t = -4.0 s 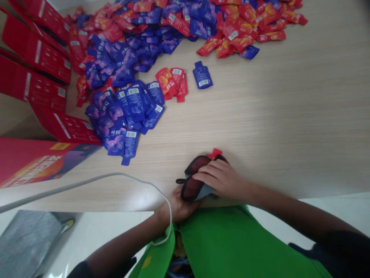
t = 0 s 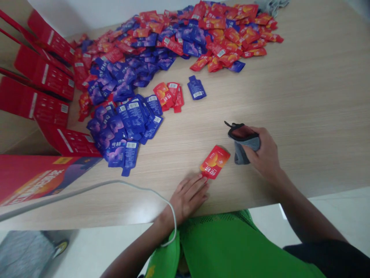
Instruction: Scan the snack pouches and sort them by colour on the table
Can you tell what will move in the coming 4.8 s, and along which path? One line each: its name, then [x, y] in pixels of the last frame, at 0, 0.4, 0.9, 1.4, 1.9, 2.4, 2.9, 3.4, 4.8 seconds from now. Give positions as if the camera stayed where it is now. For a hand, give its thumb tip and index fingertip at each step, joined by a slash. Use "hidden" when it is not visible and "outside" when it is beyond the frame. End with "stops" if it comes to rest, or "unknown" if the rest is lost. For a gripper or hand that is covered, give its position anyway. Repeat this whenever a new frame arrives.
grey cloth-wrapped dark tool: [243, 142] [205, 164] [198, 169] [223, 136] [222, 133] [207, 154] [197, 173] [228, 129] [249, 130]
red snack pouch: [214, 162] [206, 177] [216, 149] [212, 162] [213, 161] [209, 171] [216, 152] [213, 162] [213, 158]
left hand: [206, 198]/[209, 188] [206, 198]/[210, 188] [207, 197]/[210, 190] [207, 197]/[210, 188] [206, 196]/[210, 188] [206, 196]/[210, 188] [205, 195]/[209, 190] [205, 195]/[210, 188] [211, 174]/[210, 156]
right hand: [242, 145]/[245, 130] [209, 168]/[200, 158] [208, 170]/[199, 160] [222, 144]/[218, 129] [224, 138]/[220, 126] [210, 159]/[204, 149] [205, 174]/[195, 164] [225, 135]/[223, 119] [247, 126]/[252, 115]

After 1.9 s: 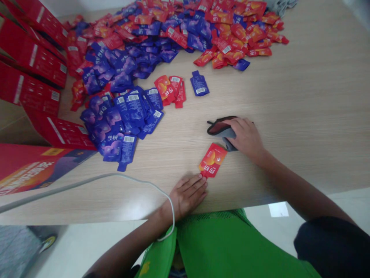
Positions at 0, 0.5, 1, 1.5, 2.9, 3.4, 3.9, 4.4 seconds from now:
grey cloth-wrapped dark tool: [224, 131] [208, 152] [197, 171] [232, 128] [251, 130] [251, 132] [249, 131] [247, 133]
red snack pouch: [213, 160] [209, 170] [217, 151] [213, 160] [214, 157] [182, 138] [163, 87] [168, 70]
left hand: [205, 194]/[210, 186] [205, 194]/[209, 186] [204, 193]/[208, 188] [204, 194]/[209, 186] [211, 173]/[210, 154] [179, 144]/[174, 134] [170, 89]/[162, 80] [209, 110]/[206, 108]
right hand: [225, 137]/[223, 124] [211, 158]/[205, 147] [205, 172]/[196, 162] [228, 134]/[228, 117] [250, 126]/[255, 115] [248, 127]/[252, 116] [247, 128]/[250, 118] [246, 128]/[248, 118]

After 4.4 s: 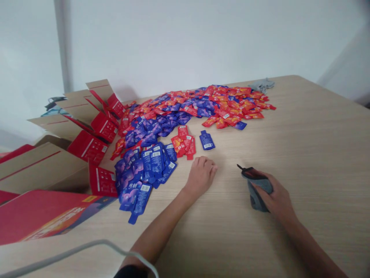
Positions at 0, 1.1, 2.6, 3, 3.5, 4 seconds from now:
grey cloth-wrapped dark tool: [257, 188] [251, 186] [215, 231] [211, 192] [209, 220] [206, 248]
red snack pouch: [210, 122] [213, 116] [224, 260] [217, 231] [216, 249] [217, 212]
left hand: [215, 165]/[213, 163] [214, 121]/[210, 119] outside/[222, 277] outside/[223, 274] outside/[223, 274] outside/[224, 277]
right hand: [254, 183]/[255, 172] [249, 182]/[247, 172] [225, 238]/[215, 222] [215, 198]/[207, 187] [212, 233]/[203, 218] [214, 248]/[203, 236]

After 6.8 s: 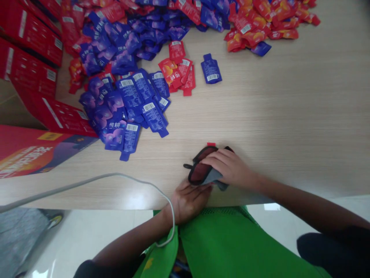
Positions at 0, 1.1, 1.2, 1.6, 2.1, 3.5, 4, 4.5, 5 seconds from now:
grey cloth-wrapped dark tool: [204, 168] [259, 144] [259, 144] [258, 144] [207, 159] [203, 167] [209, 152] [231, 119] [207, 150]
red snack pouch: [211, 146] [206, 165] [208, 160] [216, 156] hidden hidden [207, 173] [214, 156] [209, 168]
left hand: [206, 197]/[213, 191] [219, 154]/[218, 144] [222, 155]/[219, 150] [210, 181]/[215, 179] [207, 191]/[211, 181] unknown
right hand: [209, 173]/[201, 165] [257, 141]/[263, 129] [257, 141]/[263, 129] [254, 142]/[259, 130] [216, 163]/[209, 151] [207, 170]/[199, 162] [219, 156]/[210, 143] [233, 127]/[230, 111] [211, 156]/[204, 146]

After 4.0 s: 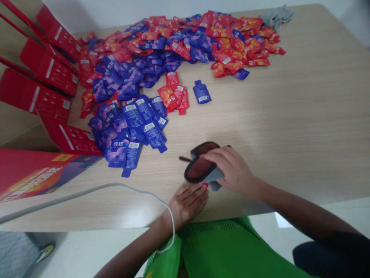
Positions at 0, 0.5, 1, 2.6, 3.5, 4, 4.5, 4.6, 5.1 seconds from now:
grey cloth-wrapped dark tool: [203, 164] [222, 133] [203, 162] [248, 138] [246, 140] [242, 141] [240, 141] [240, 141] [245, 138]
red snack pouch: [205, 185] [212, 168] [207, 179] hidden [169, 93] stops
red snack pouch: [221, 72] [221, 72] [221, 72] [221, 72] [221, 72] [221, 72] [217, 64] [217, 65] [230, 80]
right hand: [213, 167]/[204, 155] [224, 140]/[219, 126] [207, 168]/[200, 158] [247, 134]/[248, 125] [244, 137]/[244, 127] [240, 138]/[238, 129] [238, 139]/[236, 130] [238, 139]/[236, 130] [243, 135]/[242, 126]

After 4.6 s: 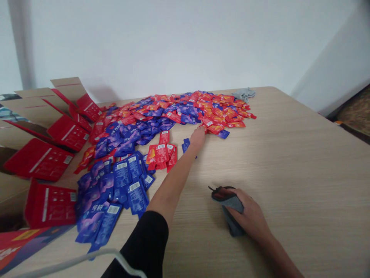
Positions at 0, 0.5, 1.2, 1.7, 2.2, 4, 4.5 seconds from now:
grey cloth-wrapped dark tool: [230, 208] [235, 206] [241, 202] [241, 202] [185, 228] [187, 202] [189, 194]
red snack pouch: [203, 128] [209, 150] [194, 239] [193, 234] [187, 257] [189, 237] [189, 234]
left hand: [208, 132]/[205, 129] [201, 148]/[198, 147] [196, 224]/[199, 209] outside outside outside outside
right hand: [228, 206]/[225, 193] [232, 201]/[230, 188] [236, 197]/[238, 184] [236, 199]/[239, 185] [189, 239]/[180, 225] [190, 212]/[184, 196] [193, 200]/[186, 190]

